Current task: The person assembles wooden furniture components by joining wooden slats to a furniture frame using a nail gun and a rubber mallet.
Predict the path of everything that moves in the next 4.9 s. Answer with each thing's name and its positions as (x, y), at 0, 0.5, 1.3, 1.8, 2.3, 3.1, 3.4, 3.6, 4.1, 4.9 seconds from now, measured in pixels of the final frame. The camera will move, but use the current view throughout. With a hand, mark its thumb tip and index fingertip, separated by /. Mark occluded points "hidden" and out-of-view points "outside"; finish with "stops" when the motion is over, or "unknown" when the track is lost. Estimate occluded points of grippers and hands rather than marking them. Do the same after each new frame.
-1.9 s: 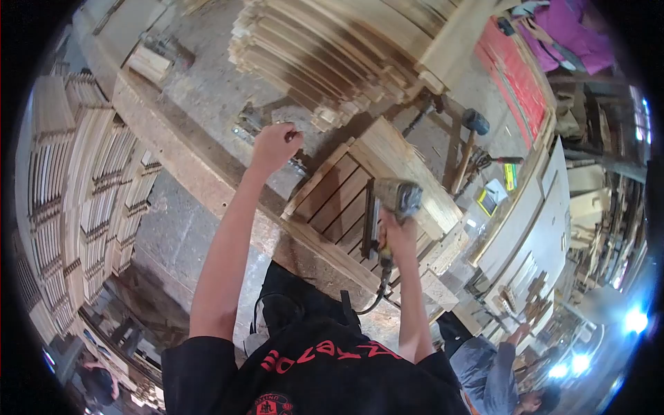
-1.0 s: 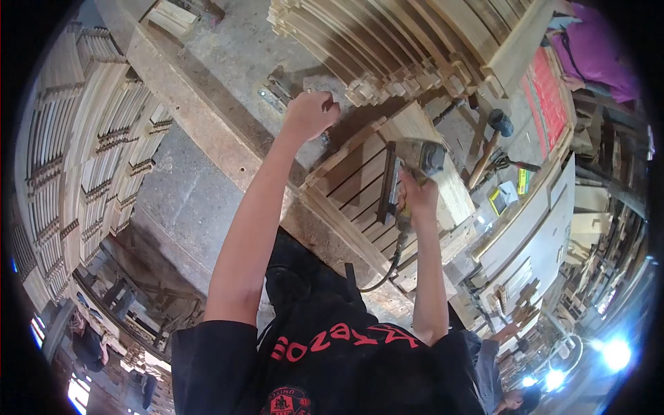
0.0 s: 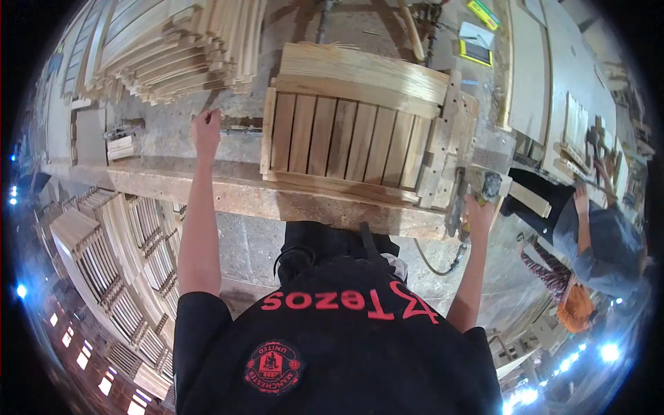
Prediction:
pneumatic nail gun: (477, 197) (471, 196) (472, 178) stops
slatted wooden panel: (348, 140) (348, 140) (348, 140) (344, 137) (350, 142) (364, 150) (241, 164) (78, 145) hidden hidden
metal toggle clamp with red handle: (216, 122) (216, 121) (194, 131) stops
metal toggle clamp with red handle: (324, 12) (324, 12) outside outside stops
narrow wooden strip: (268, 130) (268, 130) (268, 123) (267, 119) (262, 123) (254, 142) stops
right hand: (468, 196)/(469, 203) (461, 197)/(464, 201) (408, 81)/(408, 86) (376, 87)/(400, 71) (423, 172)/(425, 168) (413, 169)/(417, 164) (363, 172)/(387, 159) (142, 138)/(167, 60) unknown

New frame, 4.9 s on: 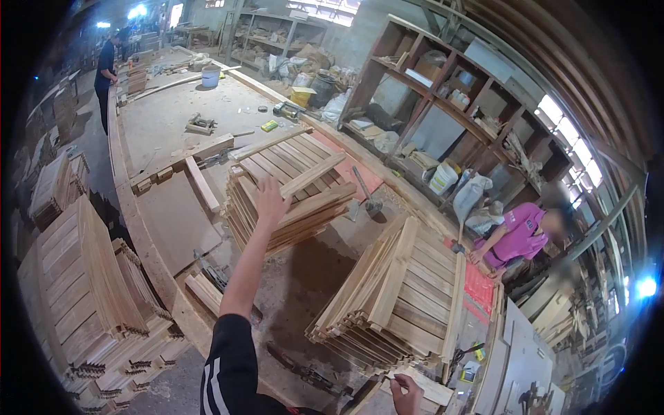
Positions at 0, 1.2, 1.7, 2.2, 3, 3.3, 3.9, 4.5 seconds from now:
slatted wooden panel: (287, 166) (291, 178) (297, 180) stops
slatted wooden panel: (425, 290) (425, 290) (425, 290) (425, 293) (419, 346) (417, 409) outside outside
narrow wooden strip: (360, 406) (360, 406) (360, 406) (360, 406) hidden hidden hidden (372, 395)
left hand: (287, 194)/(274, 180) (274, 221)/(274, 204) (281, 227)/(285, 207) (286, 263)/(271, 234) (367, 411)/(363, 387) (403, 413)/(384, 407) (392, 408)/(377, 399) (366, 408)/(359, 408)
right hand: (391, 382)/(395, 375) (372, 374)/(376, 368) (388, 388)/(390, 383) (451, 337)/(455, 342) outside outside outside outside

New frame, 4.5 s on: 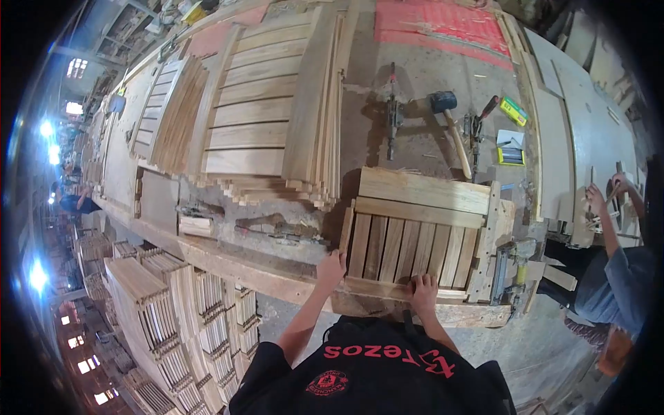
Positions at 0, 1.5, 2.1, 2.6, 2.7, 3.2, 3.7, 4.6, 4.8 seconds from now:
pneumatic nail gun: (513, 266) (513, 266) (513, 266) (513, 266) (513, 266) (513, 266) (513, 266) (492, 251) (489, 250)
metal toggle clamp with red handle: (278, 231) (312, 224) (309, 227) (309, 227) (309, 227) hidden hidden (305, 232) (305, 231)
left hand: (345, 255)/(340, 256) (306, 230)/(304, 237) (399, 92)/(396, 93) (402, 58)/(400, 77) (415, 87)/(401, 100) (395, 102)/(395, 118) (394, 158)/(393, 166) (311, 226)/(307, 230) (308, 225)/(306, 228)
right hand: (411, 285)/(417, 279) (410, 285)/(416, 277) (507, 97)/(507, 97) (483, 101)/(482, 112) (492, 93)/(487, 104) (486, 115)/(482, 123) (531, 207)/(543, 199) (491, 249)/(491, 251) (487, 247)/(487, 250)

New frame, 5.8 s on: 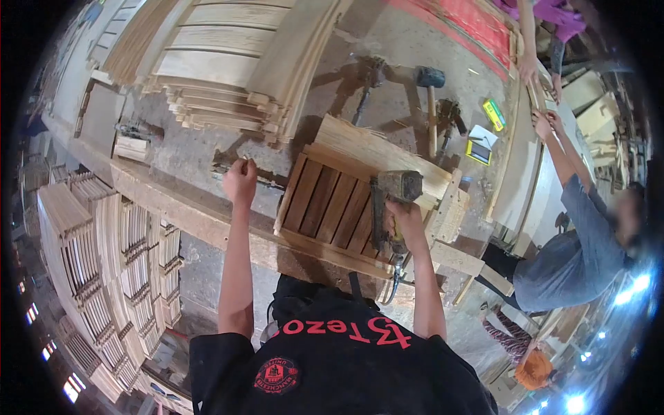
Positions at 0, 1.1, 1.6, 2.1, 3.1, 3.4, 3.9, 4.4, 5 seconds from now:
pneumatic nail gun: (392, 204) (346, 217) (405, 249) (411, 260) (322, 273) (335, 273) (374, 284) (399, 292) (443, 271)
metal toggle clamp with red handle: (241, 172) (227, 170) (234, 177) (234, 177) (229, 169) (234, 170) (240, 168) (241, 167) (221, 166)
left hand: (252, 159)/(248, 164) (251, 162)/(250, 165) (345, 298)/(352, 286) (312, 219)/(312, 216) (258, 160)/(256, 160) (255, 160)/(252, 158) (248, 157)/(246, 159) (247, 162)/(243, 163) (333, 190)/(322, 190)
right hand: (390, 203)/(390, 209) (332, 222)/(336, 221) (401, 255)/(390, 248) (396, 279)/(397, 266) (315, 289)/(320, 265) (328, 291)/(337, 267) (373, 303)/(381, 280) (400, 311)/(408, 290) (456, 271)/(462, 272)

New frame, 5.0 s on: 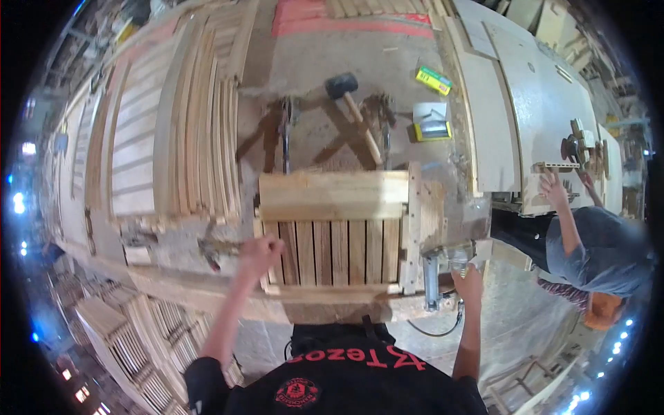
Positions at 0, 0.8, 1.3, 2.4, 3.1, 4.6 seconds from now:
slatted wooden panel: (332, 251) (332, 251) (328, 244) (346, 273) (49, 179) (80, 147)
slatted wooden panel: (140, 135) (140, 135) (140, 135) (140, 135) (140, 135) (179, 129)
metal toggle clamp with red handle: (286, 116) (278, 99) (288, 106) stops
narrow wooden strip: (259, 237) (263, 251) (257, 248) stops
left hand: (279, 246)/(272, 248) (263, 284)/(250, 269) (264, 277)/(258, 275) (286, 326)/(281, 309) (51, 239)/(58, 226) (145, 285)/(166, 276)
right hand: (454, 267)/(464, 264) (282, 77)/(258, 101) (334, 215)/(356, 189) (343, 269)/(360, 256) unknown

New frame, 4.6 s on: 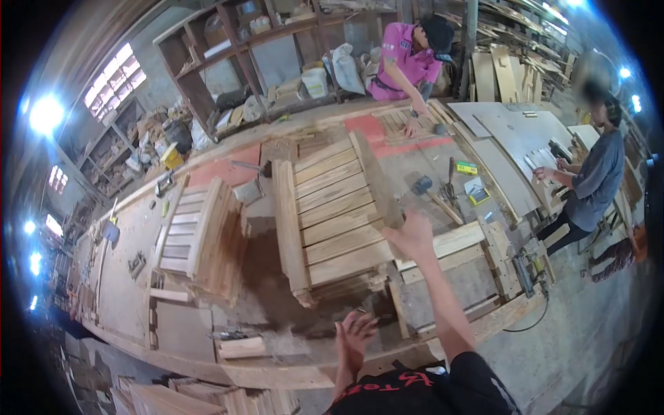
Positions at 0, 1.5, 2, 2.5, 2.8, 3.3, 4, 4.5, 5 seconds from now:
slatted wooden panel: (334, 213) (452, 289) stops
metal toggle clamp with red handle: (338, 326) (338, 326) (338, 326) (338, 326) (321, 334) (363, 316) (371, 312) (382, 296) hidden
left hand: (331, 324)/(351, 315) (416, 282)/(400, 294) (414, 321)/(404, 324) (368, 323)/(363, 327) (282, 326)/(289, 332) (370, 319)/(368, 331) (385, 315)/(378, 323) (408, 299)/(403, 303) (389, 169)/(379, 166)
right hand: (387, 232)/(405, 225) (469, 315)/(471, 308) (469, 313)/(472, 304) (467, 314)/(470, 305) (467, 313)/(470, 304) (469, 313)/(472, 305) (468, 311)/(471, 305) (467, 311)/(470, 308) (446, 157)/(445, 161)

